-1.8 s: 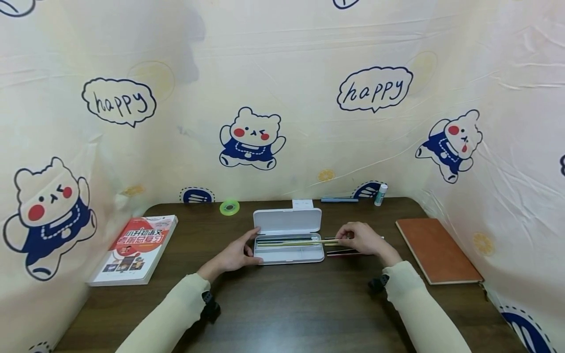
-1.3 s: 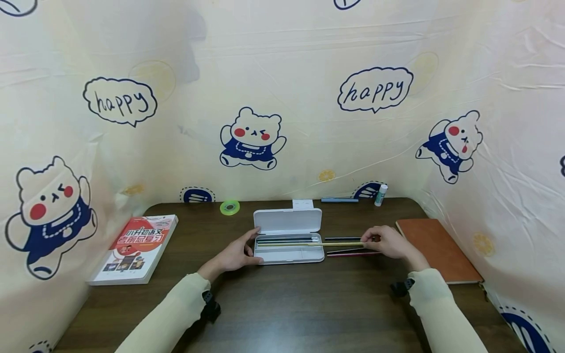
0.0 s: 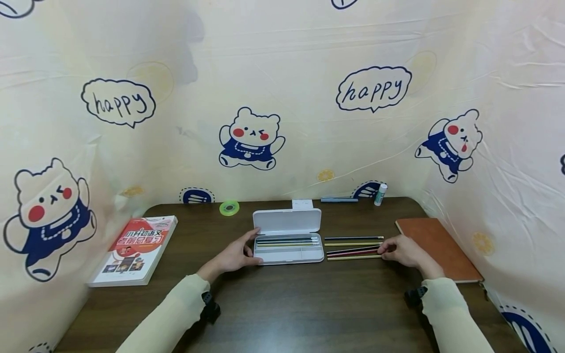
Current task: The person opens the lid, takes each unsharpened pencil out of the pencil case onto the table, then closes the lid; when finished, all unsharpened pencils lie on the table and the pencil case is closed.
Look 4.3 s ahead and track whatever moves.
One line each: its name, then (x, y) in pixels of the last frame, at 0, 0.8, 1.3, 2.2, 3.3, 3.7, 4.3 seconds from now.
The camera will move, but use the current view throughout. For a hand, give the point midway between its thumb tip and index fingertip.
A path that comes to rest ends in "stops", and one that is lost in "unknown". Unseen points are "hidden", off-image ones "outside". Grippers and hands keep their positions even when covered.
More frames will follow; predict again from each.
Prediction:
pale yellow pencil: (285, 245) (285, 245) (285, 245) (285, 246) (297, 245) (318, 245) (349, 255)
right hand: (372, 256) (336, 241) (311, 245) (301, 248) (315, 243) (335, 244) (365, 254)

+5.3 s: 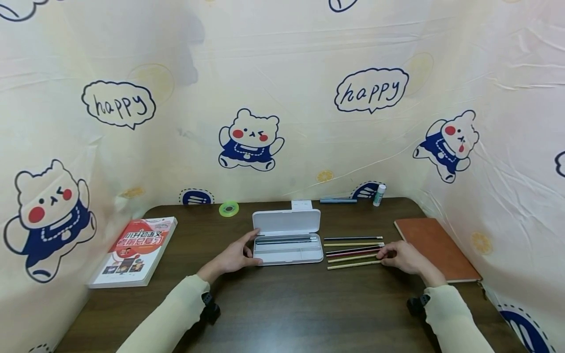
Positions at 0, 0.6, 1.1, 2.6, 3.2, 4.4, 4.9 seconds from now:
teal pencil: (284, 242) (284, 242) (284, 242) (285, 243) (285, 244) (332, 252) (350, 263)
right hand: (371, 262) (360, 251) (335, 242) (301, 250) (301, 247) (349, 250) (367, 261)

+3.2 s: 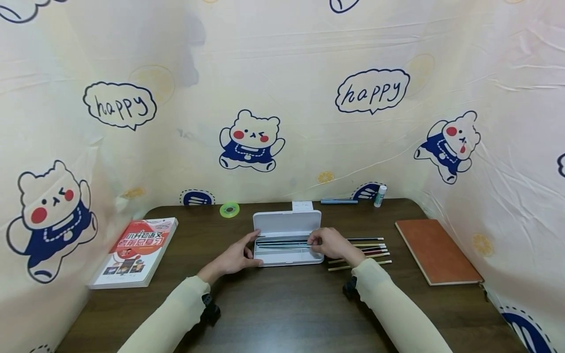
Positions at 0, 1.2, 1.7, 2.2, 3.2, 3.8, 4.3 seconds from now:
teal pencil: (285, 245) (333, 253) (351, 265) (359, 269) stops
right hand: (302, 248) (350, 252) (368, 262) (375, 266) (363, 253) (329, 242) (306, 244)

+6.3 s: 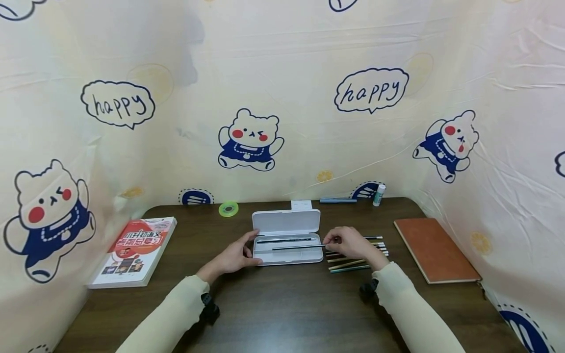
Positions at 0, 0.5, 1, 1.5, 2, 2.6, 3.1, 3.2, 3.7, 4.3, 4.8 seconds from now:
dark green pencil: (301, 247) (323, 252) (345, 259) (359, 272) stops
right hand: (317, 247) (340, 251) (362, 259) (376, 268) (375, 269) (372, 266) (348, 249) (342, 246) (315, 243) (301, 250) (300, 251)

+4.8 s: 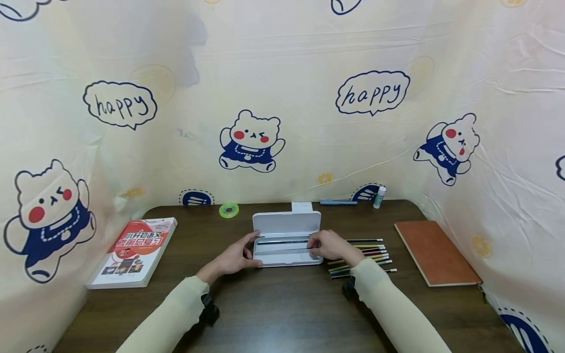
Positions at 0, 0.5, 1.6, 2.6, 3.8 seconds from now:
dark blue pencil: (285, 242) (286, 248) (327, 254) (359, 278) (362, 276)
right hand: (301, 252) (301, 250) (344, 254) (376, 276) (351, 254)

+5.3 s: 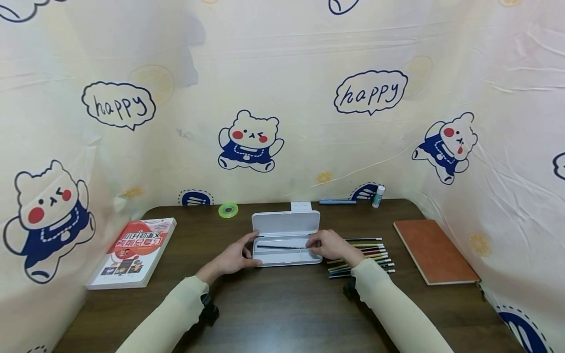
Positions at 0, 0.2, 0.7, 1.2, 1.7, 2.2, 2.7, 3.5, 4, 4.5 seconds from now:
gray pencil: (285, 247) (285, 249) (285, 248) (289, 247) (310, 247) (339, 259) (360, 278) (363, 280) stops
right hand: (300, 250) (300, 251) (300, 251) (304, 247) (327, 247) (358, 258) (377, 275) (374, 272) (348, 251) (321, 232)

